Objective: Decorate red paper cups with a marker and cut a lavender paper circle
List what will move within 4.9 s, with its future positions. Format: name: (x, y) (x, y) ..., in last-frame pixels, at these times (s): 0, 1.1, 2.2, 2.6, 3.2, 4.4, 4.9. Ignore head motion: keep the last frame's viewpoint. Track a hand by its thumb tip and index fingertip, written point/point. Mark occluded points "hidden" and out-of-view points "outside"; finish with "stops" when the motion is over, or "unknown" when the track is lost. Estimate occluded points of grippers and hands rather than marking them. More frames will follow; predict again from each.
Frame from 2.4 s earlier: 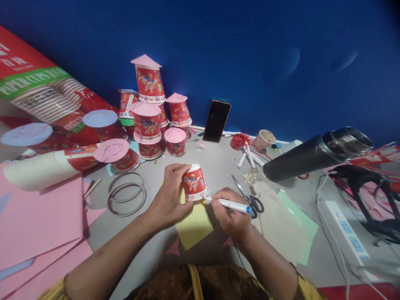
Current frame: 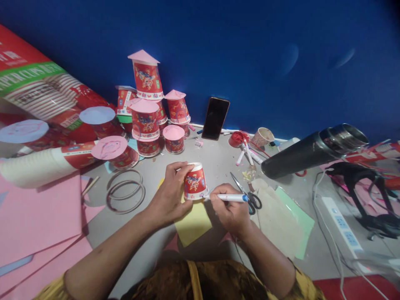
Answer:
white marker with blue end: (227, 197) (225, 200) (219, 203) (227, 201) (235, 201) (230, 201) (232, 199)
left hand: (187, 195)/(195, 167) (187, 195)/(195, 166) (189, 195)/(192, 163) (196, 196)/(190, 162) (187, 195)/(192, 163) stops
right hand: (213, 194)/(210, 200) (212, 194)/(209, 201) (209, 195)/(208, 192) (217, 191)/(218, 191) (221, 194)/(217, 197) (216, 194)/(212, 201) (218, 193)/(214, 198)

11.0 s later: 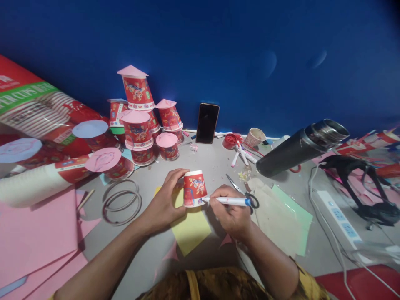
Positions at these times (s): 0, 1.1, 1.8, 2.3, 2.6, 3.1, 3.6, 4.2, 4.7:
red printed paper cup: (195, 188) (195, 189) (196, 190) (196, 190) (195, 188) (193, 185) (183, 174) (186, 177) (190, 179)
white marker with blue end: (227, 201) (227, 201) (224, 204) (225, 203) (228, 201) (233, 196) (225, 193) (221, 188) (218, 193)
right hand: (214, 197)/(210, 202) (213, 199)/(211, 206) (209, 202)/(207, 207) (211, 200)/(208, 205) (213, 198)/(212, 204) (220, 192)/(217, 194) (215, 189)/(212, 189) (215, 185)/(209, 183) (207, 191)/(207, 195)

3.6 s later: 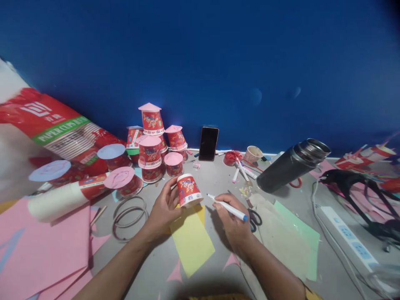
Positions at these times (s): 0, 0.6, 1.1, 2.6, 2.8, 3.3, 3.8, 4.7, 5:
red printed paper cup: (189, 190) (191, 192) (195, 194) (205, 191) (199, 194) (197, 193) (190, 191) (191, 195) (197, 203)
white marker with blue end: (227, 208) (224, 203) (221, 208) (226, 206) (225, 207) (221, 205) (224, 199) (213, 191) (215, 196)
left hand: (190, 207)/(179, 179) (193, 207)/(182, 180) (193, 213)/(187, 181) (206, 224)/(184, 181) (203, 219)/(182, 179) (195, 211)/(185, 182) (186, 207)/(179, 180) (185, 207)/(186, 182) (190, 210)/(195, 188)
right hand: (218, 204)/(215, 203) (218, 200)/(212, 198) (210, 206)/(211, 210) (212, 204)/(216, 205) (209, 205)/(215, 207) (209, 205)/(213, 209) (213, 201)/(214, 194) (207, 208)/(202, 189) (202, 214)/(202, 194)

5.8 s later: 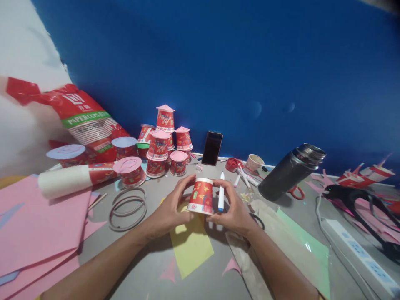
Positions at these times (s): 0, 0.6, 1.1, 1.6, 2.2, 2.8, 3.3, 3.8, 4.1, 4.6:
red printed paper cup: (202, 196) (197, 191) (193, 185) (192, 187) (195, 192) (197, 190) (199, 189) (200, 191) (199, 193) (192, 184)
white marker with blue end: (221, 193) (222, 192) (223, 192) (223, 195) (222, 201) (222, 198) (227, 198) (226, 200) (223, 202) (226, 185)
left hand: (196, 213)/(197, 176) (192, 207)/(192, 176) (194, 197)/(185, 175) (190, 200)/(185, 174) (189, 205)/(190, 176) (195, 209)/(188, 181) (201, 206)/(190, 180) (200, 207)/(190, 175) (198, 208)/(193, 177) (189, 198)/(184, 173)
right hand: (205, 217)/(212, 184) (208, 208)/(213, 181) (217, 195)/(215, 190) (217, 196)/(214, 192) (214, 198)/(212, 195) (211, 202)/(213, 194) (215, 198)/(218, 195) (219, 198)/(216, 198) (216, 200)/(212, 201) (231, 192)/(221, 182)

